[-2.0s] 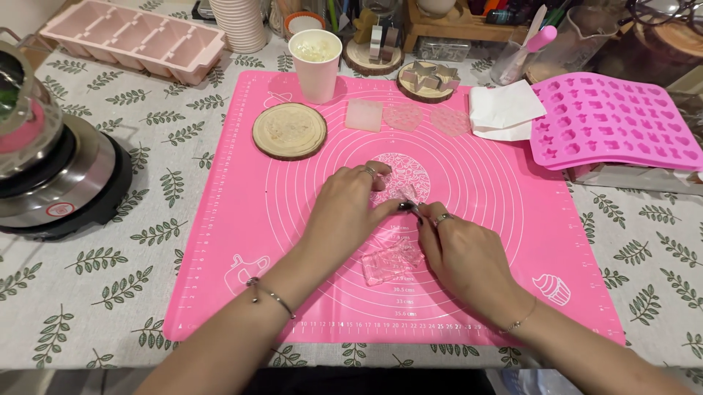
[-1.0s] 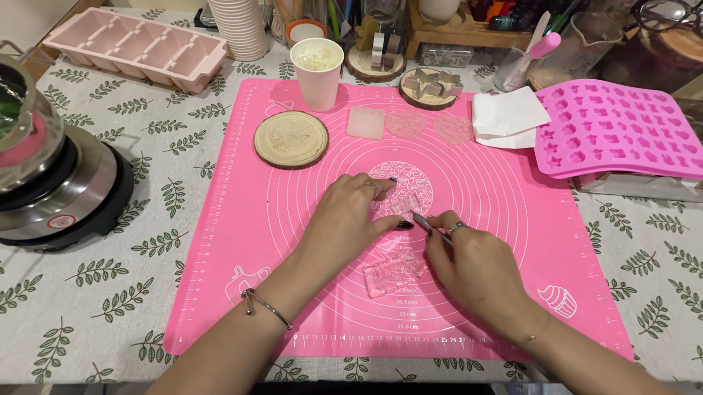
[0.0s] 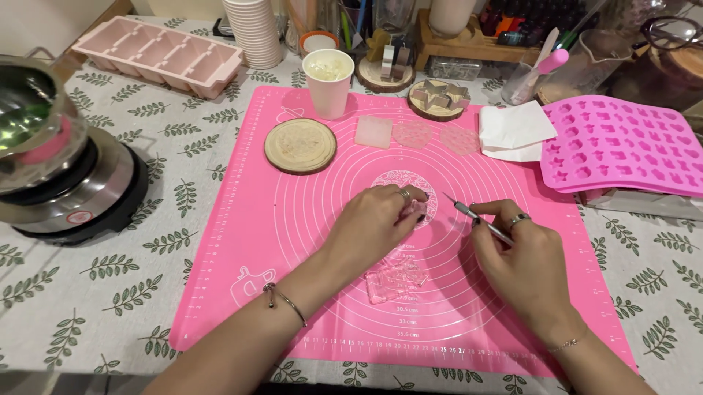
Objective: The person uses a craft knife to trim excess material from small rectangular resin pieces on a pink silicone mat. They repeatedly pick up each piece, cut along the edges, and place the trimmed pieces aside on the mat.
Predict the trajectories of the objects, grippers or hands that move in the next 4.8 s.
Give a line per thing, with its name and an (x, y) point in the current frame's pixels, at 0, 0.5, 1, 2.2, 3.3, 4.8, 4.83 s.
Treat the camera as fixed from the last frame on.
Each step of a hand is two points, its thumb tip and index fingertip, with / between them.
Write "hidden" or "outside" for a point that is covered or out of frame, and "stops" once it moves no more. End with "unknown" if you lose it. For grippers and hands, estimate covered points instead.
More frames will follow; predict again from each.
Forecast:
silver craft knife: (477, 218) (475, 226) (474, 225) (471, 221) (446, 234) (473, 229) (474, 229)
small clear resin piece: (415, 208) (324, 58) hidden hidden hidden hidden hidden
small clear resin piece: (410, 275) (410, 275) (410, 275) (405, 266) (404, 224) (405, 218) (405, 218)
left hand: (418, 212)/(420, 201) (330, 61)/(328, 45) (325, 57)/(318, 55) (420, 275)/(427, 244) (413, 235)/(399, 207) stops
right hand: (480, 224)/(480, 211) (475, 230)/(479, 221) (475, 231)/(477, 219) (477, 225)/(475, 216) (451, 243)/(452, 232) (485, 233)/(477, 225) (483, 233)/(476, 225)

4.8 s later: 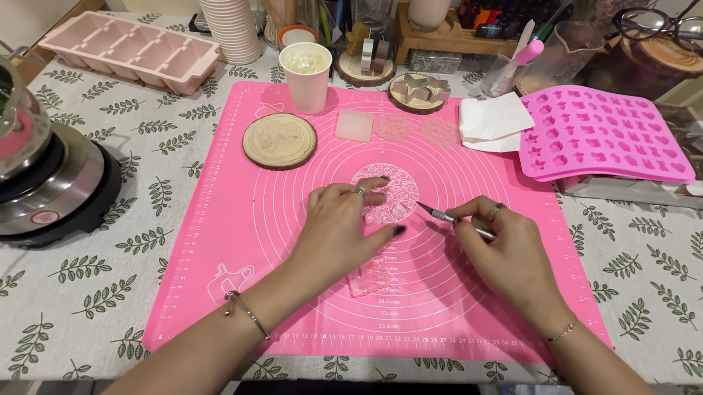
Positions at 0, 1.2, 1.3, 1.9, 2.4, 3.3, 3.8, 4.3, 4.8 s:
silver craft knife: (453, 221) (464, 217) (462, 218) (462, 215) (464, 216) (462, 217) (463, 215) (471, 210) (424, 236)
small clear resin piece: (387, 213) (363, 150) (331, 78) hidden hidden hidden hidden hidden hidden
small clear resin piece: (372, 276) (372, 276) (372, 276) (372, 276) (372, 276) (377, 269) (370, 265) (397, 220) (390, 226)
left hand: (390, 232)/(376, 201) (376, 148)/(352, 114) (344, 64)/(327, 33) (304, 52)/(301, 42) (380, 275)/(366, 215) (385, 287)/(383, 223) (373, 275)/(393, 227) (395, 214)/(386, 186) (396, 246)/(368, 183)
right hand: (462, 225)/(455, 217) (471, 218)/(464, 212) (470, 221)/(464, 213) (472, 220)/(466, 213) (472, 221)/(468, 212) (471, 222)/(463, 215) (472, 220)/(465, 214) (478, 213)/(473, 205) (430, 254)/(434, 231)

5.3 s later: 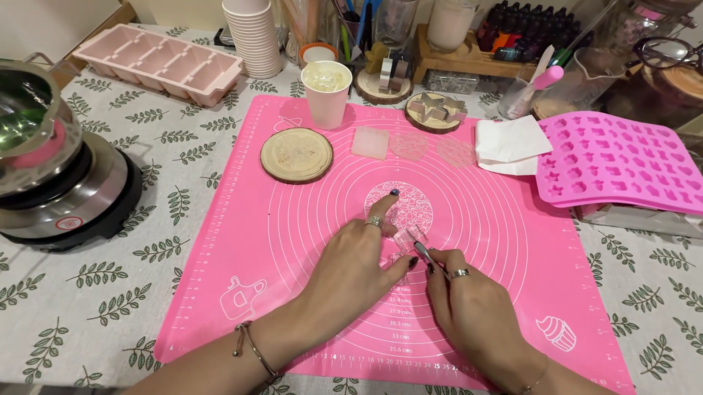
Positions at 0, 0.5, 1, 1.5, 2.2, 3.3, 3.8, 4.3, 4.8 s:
silver craft knife: (426, 256) (422, 253) (424, 260) (445, 265) (435, 257) (462, 258) (474, 247) stops
small clear resin piece: (406, 239) (407, 238) (409, 239) (409, 237) (407, 239) (411, 241) (425, 241) (423, 233) (319, 64)
left hand: (406, 262)/(387, 195) (407, 261)/(388, 195) (393, 245)/(378, 195) (407, 260)/(388, 191) (404, 253)/(387, 195) (409, 258)/(395, 192) (410, 244)/(396, 197) (397, 224)/(399, 194) (299, 55)/(268, 14)
right hand: (433, 274)/(441, 259) (429, 272)/(434, 260) (432, 278)/(436, 269) (440, 270)/(451, 260) (437, 268)/(443, 258) (456, 262)/(463, 250) (441, 258)/(445, 230) (451, 248)/(447, 232) (382, 69)/(372, 53)

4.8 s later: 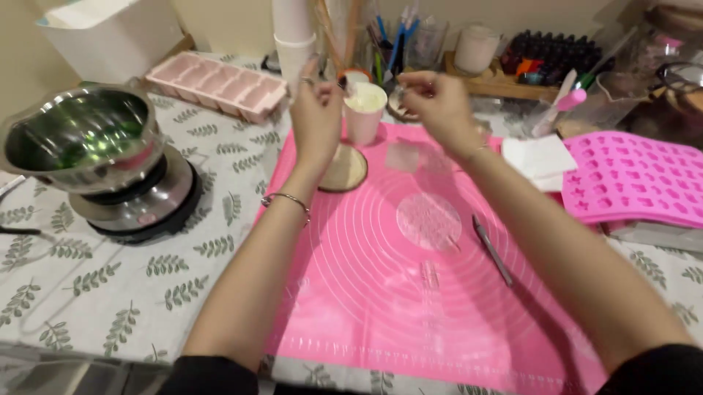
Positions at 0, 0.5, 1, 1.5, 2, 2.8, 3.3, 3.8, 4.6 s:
left hand: (337, 88)/(314, 55) (355, 67)/(351, 78) (386, 117)/(395, 133) (424, 242)/(431, 230) (402, 199)/(404, 164) (351, 89)/(337, 61) (321, 107)/(307, 82) (409, 298)/(435, 247) (407, 289)/(425, 225)
right hand: (406, 99)/(398, 86) (388, 98)/(381, 94) (455, 213)/(447, 210) (446, 272)/(438, 258) (431, 212)/(434, 174) (372, 84)/(370, 78) (379, 100)/(365, 97) (431, 170)/(436, 171) (434, 285)/(435, 274)

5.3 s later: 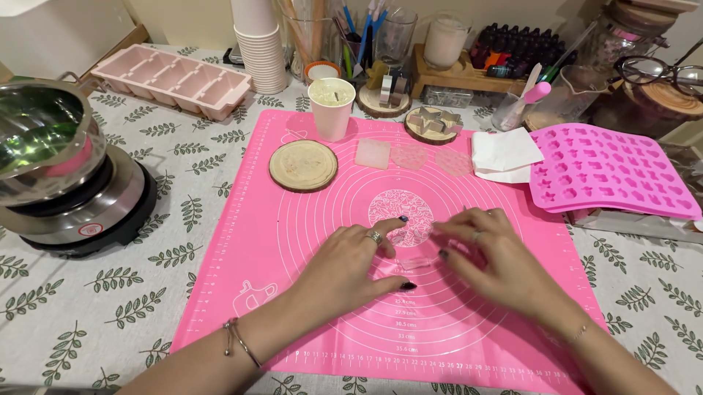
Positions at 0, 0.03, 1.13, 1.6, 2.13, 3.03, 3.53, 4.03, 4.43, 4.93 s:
silver craft knife: hidden hidden (565, 239) (451, 269) (445, 269) (442, 305) (423, 297) (414, 296) (416, 295) (476, 288)
left hand: (406, 289)/(399, 222) (407, 289)/(398, 221) (407, 278)/(401, 225) (403, 274)/(401, 224) (402, 270)/(400, 222) (402, 274)/(399, 222) (398, 273)/(399, 222) (397, 272)/(398, 225) (396, 269)/(392, 221) (418, 269)/(412, 217)
right hand: (444, 257)/(441, 234) (449, 251)/(448, 232) (572, 256)/(579, 258) (478, 298)/(477, 278) (449, 293)/(466, 272) (444, 302)/(452, 290) (426, 300)/(434, 286) (421, 296)/(429, 285) (425, 296)/(430, 286) (485, 289)/(487, 277)

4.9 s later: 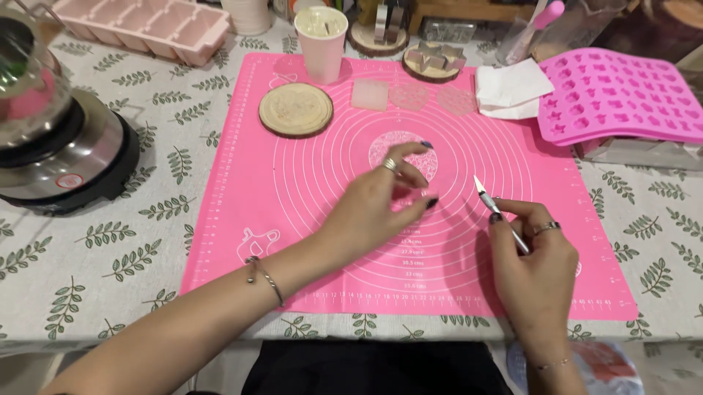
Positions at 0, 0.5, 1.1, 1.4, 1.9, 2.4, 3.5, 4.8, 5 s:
silver craft knife: (498, 214) (500, 211) (494, 214) (490, 214) (486, 111) hidden hidden hidden hidden
narrow clear resin strip: (426, 193) (413, 160) (321, 1) hidden hidden hidden hidden hidden hidden
left hand: (430, 203)/(423, 148) (415, 166)/(419, 103) outside outside outside outside (264, 2)/outside outside outside
right hand: (501, 221)/(503, 211) (501, 218)/(505, 205) (494, 221)/(498, 207) (493, 222)/(495, 208) (514, 128)/(498, 109) outside outside outside outside

